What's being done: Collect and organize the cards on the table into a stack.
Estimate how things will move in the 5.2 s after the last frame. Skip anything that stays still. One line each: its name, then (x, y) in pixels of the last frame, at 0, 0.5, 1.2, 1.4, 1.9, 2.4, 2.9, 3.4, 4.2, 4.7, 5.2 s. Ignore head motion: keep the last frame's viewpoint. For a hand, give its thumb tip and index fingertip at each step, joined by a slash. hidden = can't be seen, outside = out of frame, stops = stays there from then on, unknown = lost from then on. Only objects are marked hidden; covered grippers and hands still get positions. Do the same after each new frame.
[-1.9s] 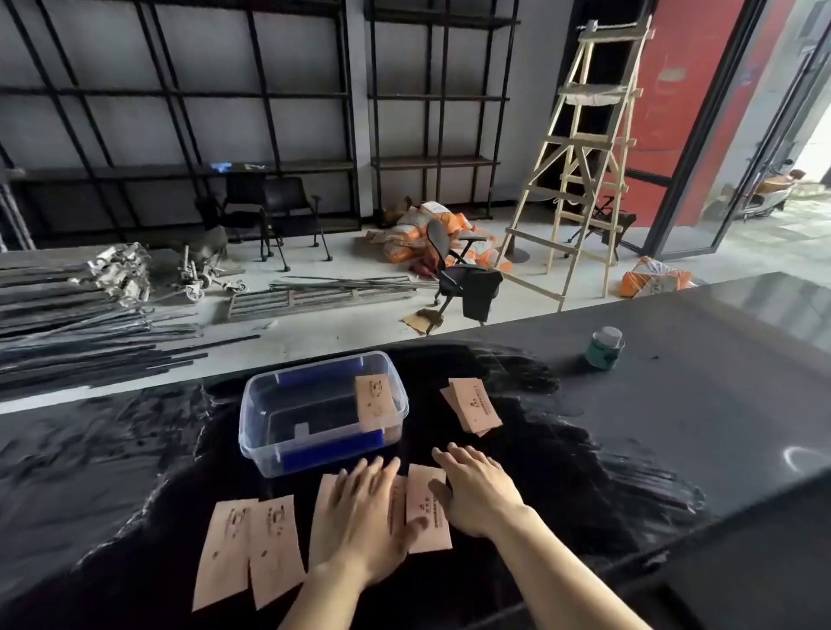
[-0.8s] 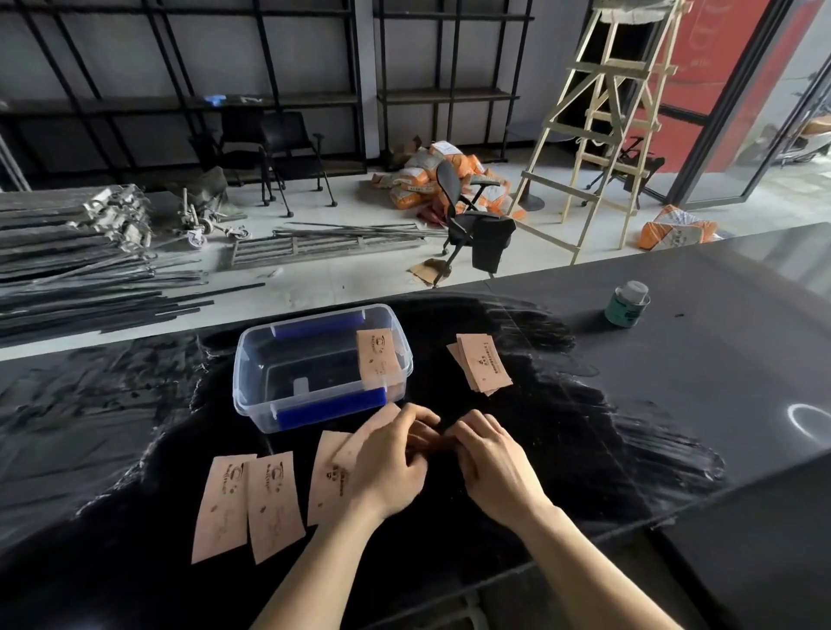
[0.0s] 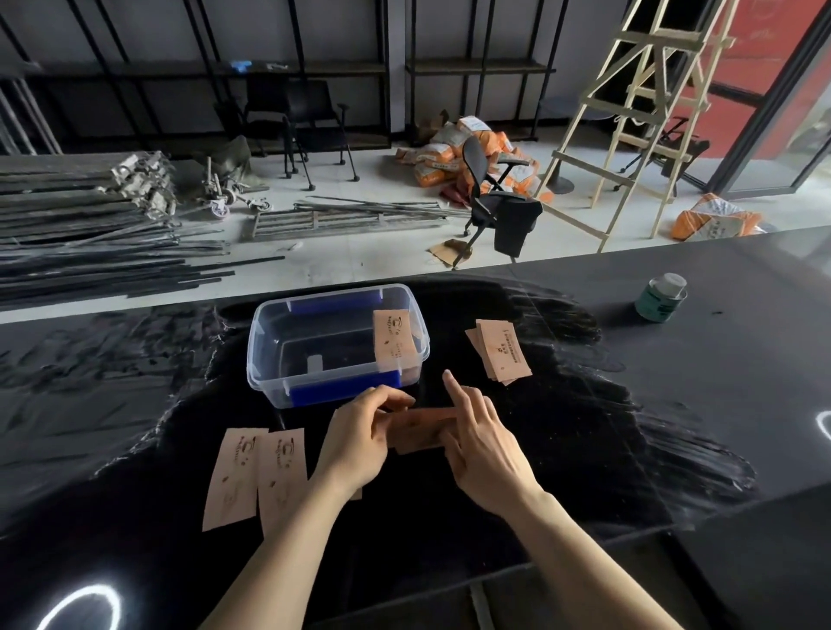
stack of brown cards: (422, 429) (410, 428) (381, 428) (367, 435) (351, 440) (350, 433) (332, 441) (338, 436) (469, 359) (509, 356) (509, 355)
brown printed card: (234, 477) (234, 477) (234, 477) (234, 477) (234, 477) (234, 477) (257, 451) hidden hidden hidden hidden
brown printed card: (353, 487) (341, 443) hidden hidden hidden hidden hidden hidden hidden hidden hidden
small pile of brown cards: (500, 351) (500, 351) (500, 351) (500, 351) (500, 351) (500, 351) (500, 351) (500, 351) (500, 351) (498, 329) (501, 338)
left hand: (393, 418)/(411, 398) (362, 446)/(331, 416) (383, 410)/(387, 395) (306, 418)/(288, 412) (291, 464)/(278, 413) (339, 424)/(355, 395) (280, 460)/(249, 426) (318, 427)/(328, 398) (464, 377)/(453, 365) (498, 333)/(480, 337) (500, 340)/(479, 349)
right hand: (450, 433)/(450, 372) (440, 439)/(428, 404) (403, 444)/(391, 382) (403, 439)/(389, 409) (383, 444)/(369, 414) (372, 443)/(356, 393) (370, 446)/(357, 413) (366, 434)/(357, 382) (471, 381)/(476, 369) (512, 333)/(511, 328) (511, 347)/(507, 347)

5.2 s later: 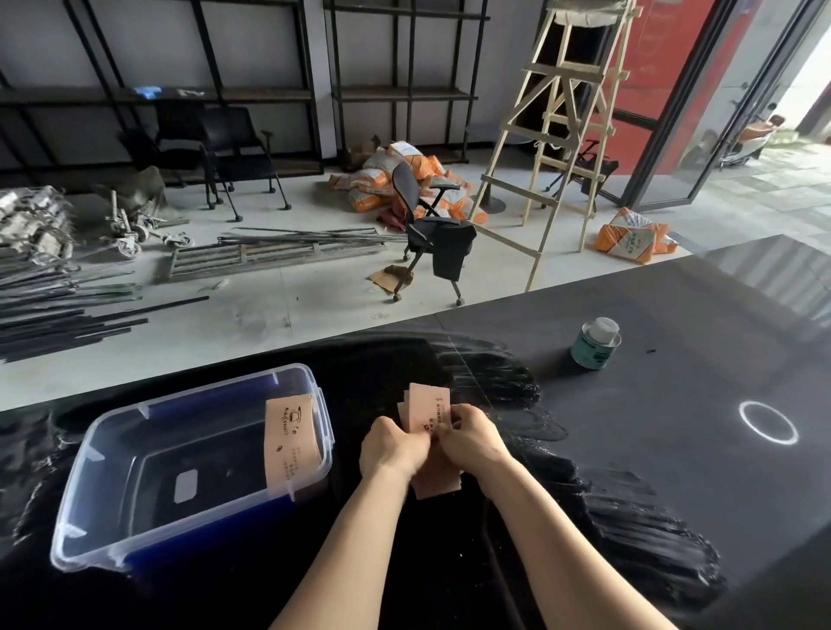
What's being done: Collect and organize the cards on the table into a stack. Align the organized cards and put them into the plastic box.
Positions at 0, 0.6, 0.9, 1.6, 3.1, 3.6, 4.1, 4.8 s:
stack of brown cards: (432, 448) (390, 470) (244, 547) outside (223, 601) (187, 623) (197, 627) (186, 617)
left hand: (423, 423)/(402, 433) (375, 502)/(362, 445) (226, 600)/(227, 529) (118, 598)/(144, 602) outside/(175, 596) outside/(190, 590) (121, 610)/(153, 594) (110, 578)/(140, 558)
right hand: (438, 427)/(435, 425) (408, 497)/(410, 440) (282, 567)/(257, 514) (251, 543)/(187, 580) (310, 505)/(254, 538) (241, 549)/(237, 563) (254, 551)/(238, 567) (240, 535)/(233, 571)

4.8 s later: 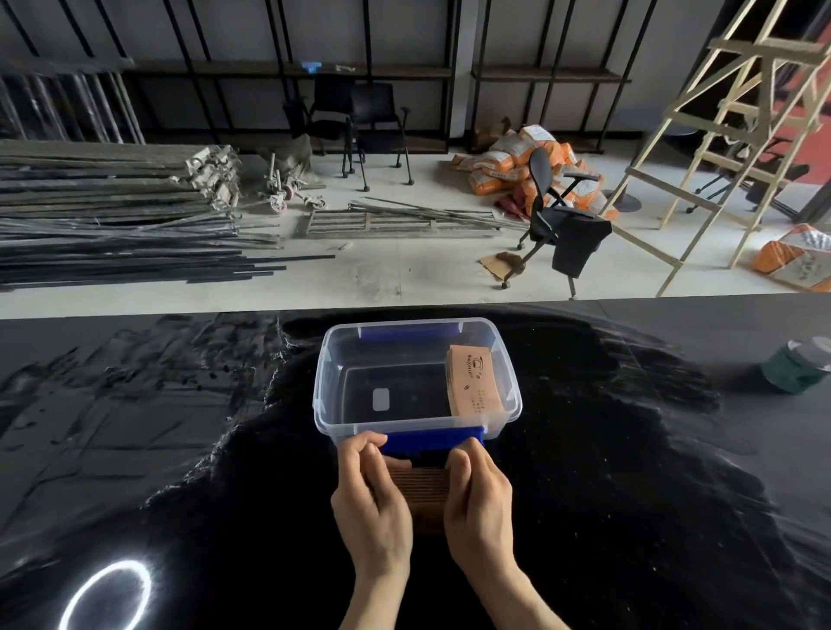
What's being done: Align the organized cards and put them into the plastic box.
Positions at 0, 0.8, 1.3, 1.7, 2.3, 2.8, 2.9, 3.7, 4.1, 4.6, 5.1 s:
stack of brown cards: (419, 494) (415, 505) (422, 505) (430, 504) (434, 482) (402, 423) (398, 410) (430, 396) (433, 415) (440, 420) (443, 420)
left hand: (367, 446)/(385, 438) (357, 471)/(380, 458) (383, 465)/(403, 463) (416, 516)/(441, 458) (448, 497)/(426, 458) (401, 422)/(398, 412) (395, 402)/(392, 397) (433, 382)/(414, 391) (437, 410)/(399, 403) (439, 396)/(408, 407) (439, 406)/(426, 412)
right hand: (461, 444)/(450, 472) (453, 453)/(438, 485) (457, 454)/(446, 482) (450, 456)/(441, 480) (440, 477)/(447, 421) (463, 417)/(460, 382) (458, 433)/(454, 395) (559, 408)/(564, 370) (547, 431)/(572, 388) stops

